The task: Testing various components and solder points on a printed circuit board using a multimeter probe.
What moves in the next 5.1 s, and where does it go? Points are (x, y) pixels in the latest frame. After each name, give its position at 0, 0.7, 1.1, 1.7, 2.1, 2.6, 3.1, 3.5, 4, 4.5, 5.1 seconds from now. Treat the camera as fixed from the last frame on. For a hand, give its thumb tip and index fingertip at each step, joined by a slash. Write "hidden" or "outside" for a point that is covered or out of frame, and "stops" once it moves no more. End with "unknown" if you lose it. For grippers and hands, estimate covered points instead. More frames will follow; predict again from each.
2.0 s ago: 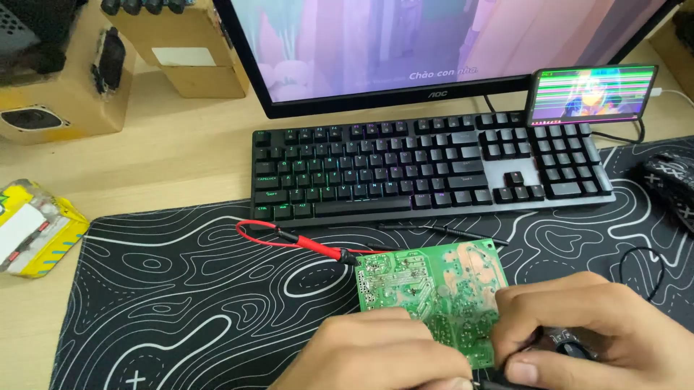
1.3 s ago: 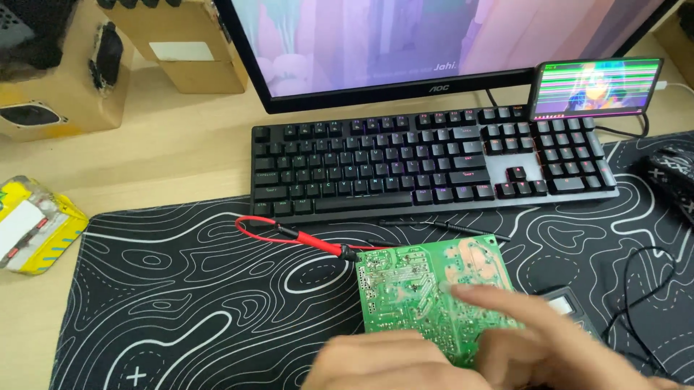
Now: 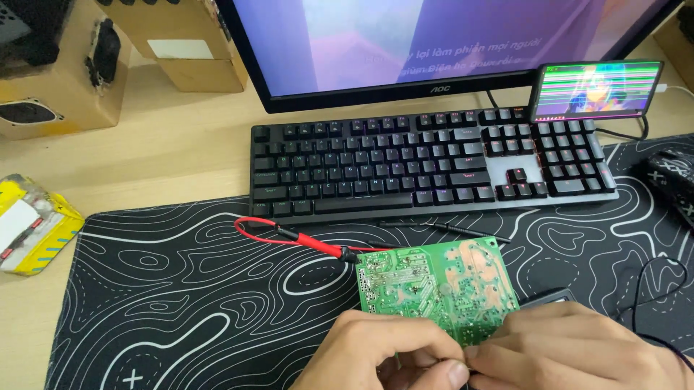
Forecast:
black multimeter probe: hidden (480, 378) (486, 380) (483, 383) (481, 385) (489, 354) (496, 326) (502, 305) (492, 296) (489, 291) (491, 279)
left hand: (467, 369)/(458, 385) (467, 375)/outside (465, 373)/(454, 380) (469, 381)/outside (461, 383)/outside (455, 378)/(454, 386) (442, 363)/(448, 368) (385, 333)/(356, 354) (377, 336)/(367, 339) (380, 351)/(372, 328) (393, 382)/(377, 327)
right hand: outside/(461, 364) outside/(465, 363) outside/(476, 365) outside/(467, 380) outside/(471, 380) outside/(467, 366) outside/(453, 365) (497, 319)/(460, 294) (483, 296)/(452, 284) (477, 292)/(443, 279) (482, 281)/(450, 265)

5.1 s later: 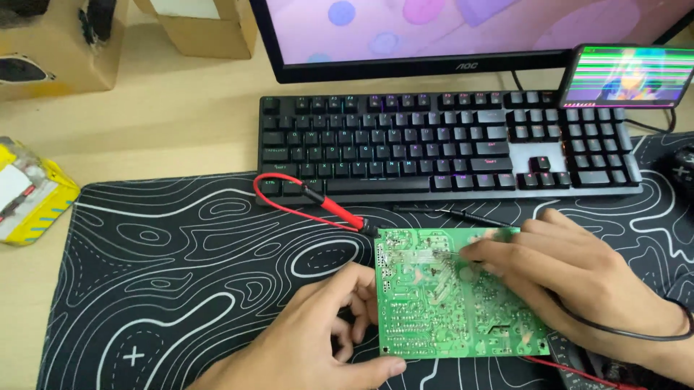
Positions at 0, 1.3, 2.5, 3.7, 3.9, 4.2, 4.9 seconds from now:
black multimeter probe: (510, 270) (503, 275) (503, 281) (502, 289) (505, 280) (505, 283) (503, 288)
right hand: (500, 271)/(466, 253) (490, 282)/(453, 261) stops

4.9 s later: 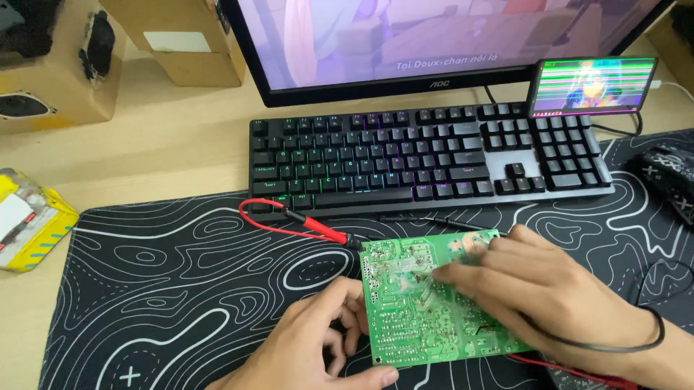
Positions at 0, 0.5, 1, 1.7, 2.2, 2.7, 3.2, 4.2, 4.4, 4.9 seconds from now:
black multimeter probe: (484, 289) (483, 289) (484, 282) (485, 279) (484, 290) (479, 290) (480, 286) (487, 278) stops
right hand: (473, 289)/(436, 270) (475, 291)/(436, 268) (470, 282)/(436, 262) (473, 281)/(436, 261) (470, 288)/(435, 265) (469, 288)/(432, 266) (469, 285)/(434, 265) (480, 279)/(439, 260) (481, 272)/(442, 254) (477, 274)/(440, 256)

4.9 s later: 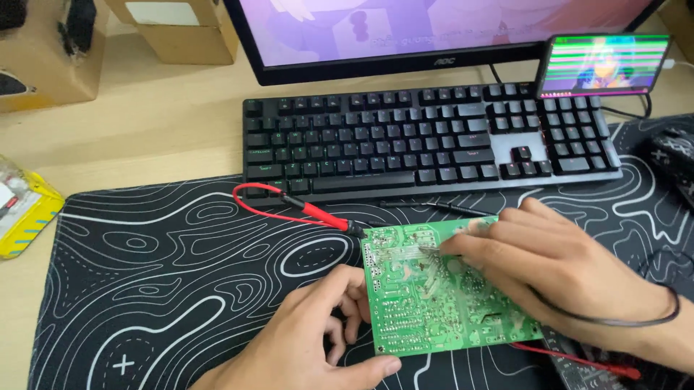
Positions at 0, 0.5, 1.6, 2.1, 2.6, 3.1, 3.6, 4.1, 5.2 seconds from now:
black multimeter probe: (491, 263) (469, 215) (468, 231) (476, 235) (474, 227) (473, 248) (473, 266) (477, 266) (480, 272)
right hand: (482, 263)/(443, 244) (456, 229)/(435, 230) (447, 238)/(426, 236) (447, 241)/(426, 241) (446, 241)/(428, 233) (445, 248)/(425, 237) (447, 259)/(430, 242) (445, 255)/(435, 240) (440, 266)/(438, 249)

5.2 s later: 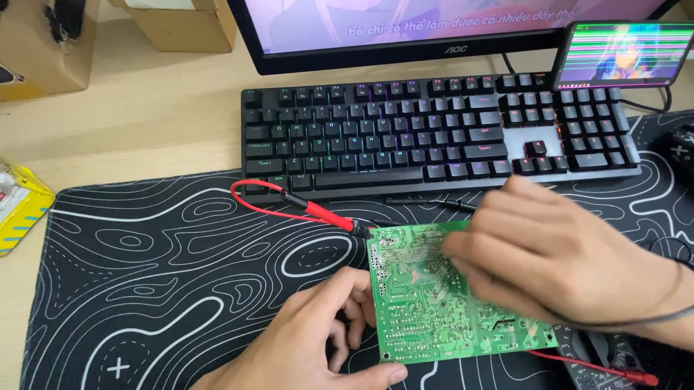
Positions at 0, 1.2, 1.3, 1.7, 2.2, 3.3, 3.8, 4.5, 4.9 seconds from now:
black multimeter probe: (496, 275) (496, 262) (496, 261) (499, 272) (497, 272) (488, 290) (489, 289) (495, 289) (492, 274)
right hand: (453, 268)/(450, 250) (465, 250)/(470, 243) (464, 250)/(472, 244) (466, 245)/(476, 252) (463, 247)/(472, 258) (454, 256)/(466, 271) (450, 268)/(471, 274) stops

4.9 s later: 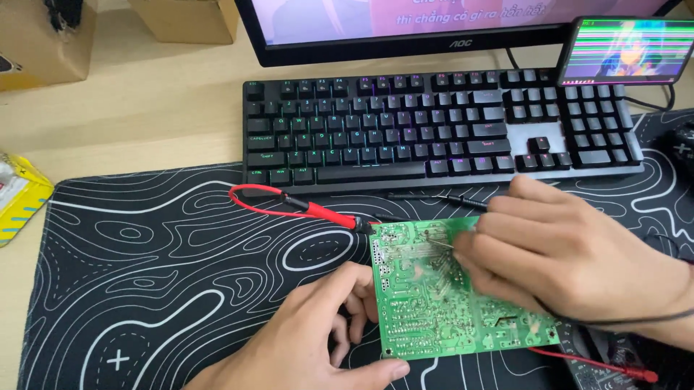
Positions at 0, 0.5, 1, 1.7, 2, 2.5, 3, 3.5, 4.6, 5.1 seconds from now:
black multimeter probe: (494, 270) (495, 270) (493, 285) (497, 271) (494, 278) (497, 269) (494, 264) (487, 276) (546, 225) (498, 339)
right hand: (454, 264)/(476, 266) (459, 254)/(470, 259) (457, 258)/(472, 268) (481, 247)/(498, 291) (470, 252)/(488, 287) (458, 254)/(477, 269) (458, 251)/(457, 255) (448, 257)/(445, 250) (530, 250)/(499, 238) (479, 341)/(470, 326)

